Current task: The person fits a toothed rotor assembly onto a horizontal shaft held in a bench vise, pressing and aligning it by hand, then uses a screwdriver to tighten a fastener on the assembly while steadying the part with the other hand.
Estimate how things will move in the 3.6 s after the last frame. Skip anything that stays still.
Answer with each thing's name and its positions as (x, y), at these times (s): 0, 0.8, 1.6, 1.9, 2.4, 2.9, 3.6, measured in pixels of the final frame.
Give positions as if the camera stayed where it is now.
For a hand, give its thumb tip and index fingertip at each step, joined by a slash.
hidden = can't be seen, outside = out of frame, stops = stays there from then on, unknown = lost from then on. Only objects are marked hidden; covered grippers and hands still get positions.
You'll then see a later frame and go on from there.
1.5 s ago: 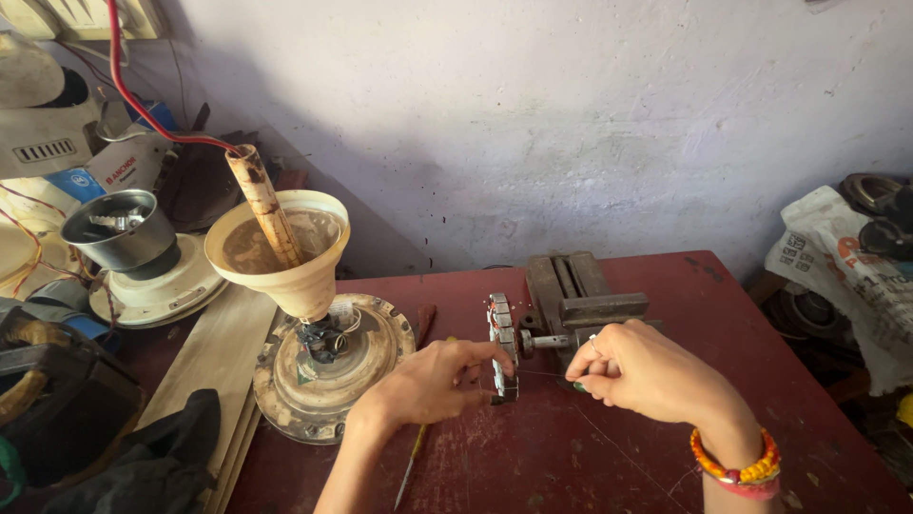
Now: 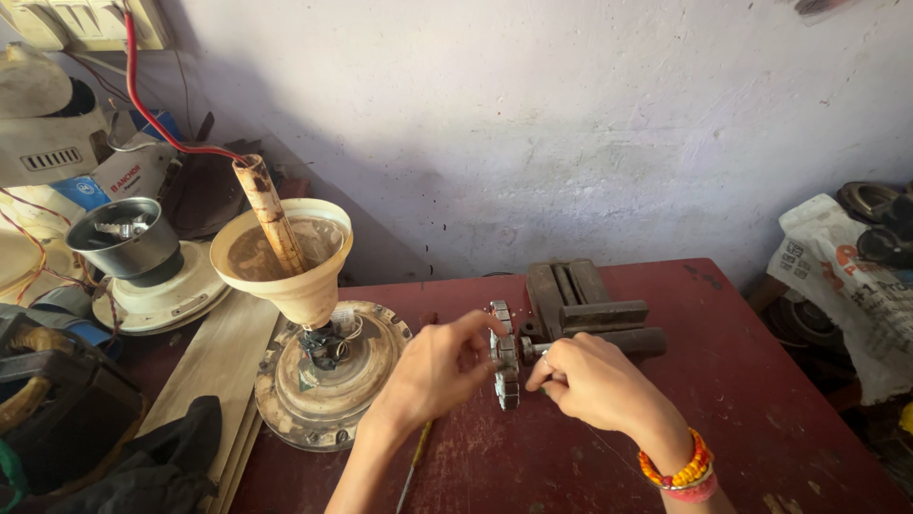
thin copper wire: hidden (558, 385) (512, 348) (513, 339) (515, 336) (565, 363) (548, 378)
left hand: (491, 364)/(496, 332) (517, 402)/(514, 391) (483, 381)/(491, 367) (484, 360)/(487, 352) (481, 348)/(479, 334) (534, 400)/(543, 349) (543, 383)/(530, 391)
right hand: (556, 388)/(536, 387) (600, 384)/(587, 373) (549, 348)/(538, 341) (538, 327)/(532, 317) (539, 339)/(535, 337) (593, 382)/(586, 371) (567, 369)/(550, 355)

